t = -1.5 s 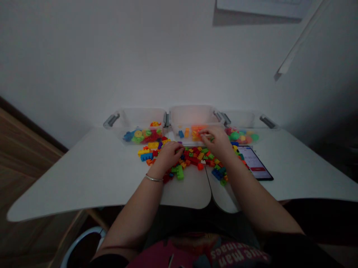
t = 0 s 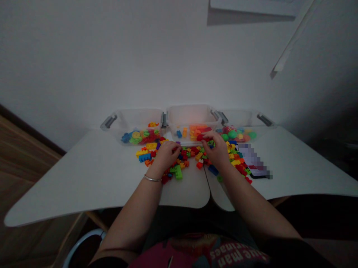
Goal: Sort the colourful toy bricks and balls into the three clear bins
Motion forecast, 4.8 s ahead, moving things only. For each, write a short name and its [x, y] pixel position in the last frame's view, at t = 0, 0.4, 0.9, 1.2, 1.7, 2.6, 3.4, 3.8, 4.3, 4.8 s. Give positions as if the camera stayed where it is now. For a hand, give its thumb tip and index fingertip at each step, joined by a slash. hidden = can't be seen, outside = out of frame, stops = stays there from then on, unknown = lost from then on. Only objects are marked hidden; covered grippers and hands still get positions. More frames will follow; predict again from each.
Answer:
red toy brick: [200, 138] [195, 118] [187, 136] [186, 136] [186, 136] [186, 136] [186, 136] [186, 136] [186, 136] hidden
large lime green toy brick: [178, 172] [178, 172] [178, 172] [178, 172] [178, 172] [183, 171] [205, 118] [190, 121] [188, 134] [188, 135]
right hand: [204, 141]/[201, 139] [197, 119]/[192, 120] [189, 124]/[192, 127] [191, 125]/[190, 125] [184, 158]/[182, 155] [181, 177]/[178, 167] [203, 118]/[199, 116] [186, 120]/[187, 116] [185, 121]/[190, 126] [199, 118]/[192, 122]

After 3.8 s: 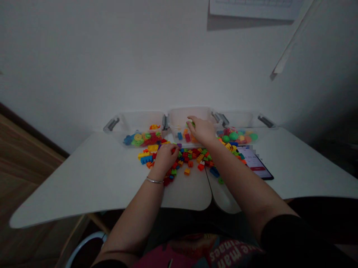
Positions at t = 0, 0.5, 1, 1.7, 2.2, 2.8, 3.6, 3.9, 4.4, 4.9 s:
large lime green toy brick: [191, 123] [190, 136] stops
red toy brick: hidden hidden hidden [192, 161] [191, 162] [196, 153] [196, 130] [196, 132] [196, 135] hidden
right hand: [188, 122]/[189, 118] [186, 123]/[191, 128] [200, 120]/[193, 124] [192, 164]/[189, 158] [190, 164]/[187, 162] [195, 155]/[192, 149] [195, 123]/[197, 128] [196, 123]/[197, 128] [202, 134]/[198, 128] [190, 163]/[186, 158]

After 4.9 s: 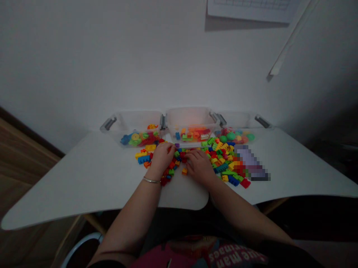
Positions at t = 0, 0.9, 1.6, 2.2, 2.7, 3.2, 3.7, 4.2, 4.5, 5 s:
red toy brick: [185, 158] [186, 158] [197, 138] [188, 129] [189, 134] [189, 134] hidden hidden hidden hidden
right hand: [187, 162]/[183, 158] [186, 160]/[185, 154] [195, 142]/[196, 137] [191, 126]/[186, 129] [182, 121]/[187, 129] [199, 123]/[192, 127] [190, 157]/[189, 152] [190, 158]/[187, 155] [189, 157]/[188, 157] [189, 158]/[188, 158]

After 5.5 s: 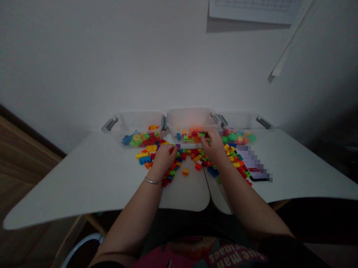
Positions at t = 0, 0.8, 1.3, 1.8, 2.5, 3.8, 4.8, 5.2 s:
small dark orange toy brick: [193, 156] [193, 156] [193, 156] [193, 156] [193, 156] [198, 138] [202, 130] hidden
right hand: [203, 137]/[198, 134] [199, 124]/[200, 130] [199, 125]/[199, 131] [195, 144]/[191, 145] [192, 160]/[190, 153] [201, 141]/[200, 141] [201, 126]/[201, 130] [201, 129]/[198, 126]

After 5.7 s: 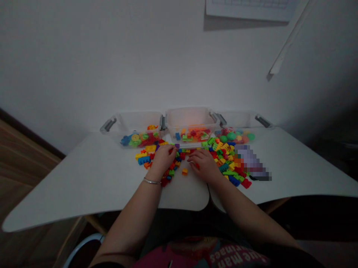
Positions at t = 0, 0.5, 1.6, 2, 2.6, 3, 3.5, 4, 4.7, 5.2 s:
small light orange toy brick: [185, 172] [185, 172] [194, 150] [210, 117] [207, 128] hidden hidden hidden hidden hidden
red toy brick: hidden hidden hidden hidden hidden hidden [181, 157] [187, 157] [197, 149] [210, 121]
right hand: [191, 163]/[188, 162] [189, 167]/[183, 162] [197, 149]/[193, 149] [212, 118]/[207, 118] [205, 124]/[202, 127] [204, 130]/[199, 126] [185, 164]/[178, 156] [188, 162]/[185, 159] [196, 149]/[192, 145] [209, 123]/[207, 121]

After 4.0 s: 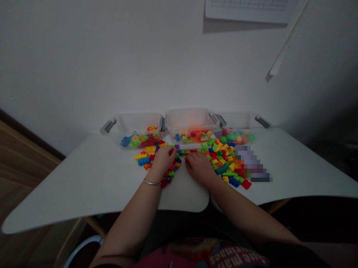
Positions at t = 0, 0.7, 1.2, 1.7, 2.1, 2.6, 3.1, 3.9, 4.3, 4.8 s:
red toy brick: [187, 159] [197, 150] [210, 123] [205, 130] [203, 132] [203, 132] hidden hidden hidden hidden
orange-red and white toy brick: [199, 166] [199, 166] [199, 166] [199, 166] [199, 166] [199, 166] [199, 166] [197, 164] [192, 160] [194, 150]
right hand: [188, 163]/[185, 160] [196, 151]/[192, 147] [209, 125]/[206, 122] [205, 122]/[204, 127] [203, 122]/[204, 130] [209, 137]/[204, 138] [198, 166]/[201, 164] [197, 165]/[191, 163] [193, 163]/[188, 161] [194, 152]/[191, 148]

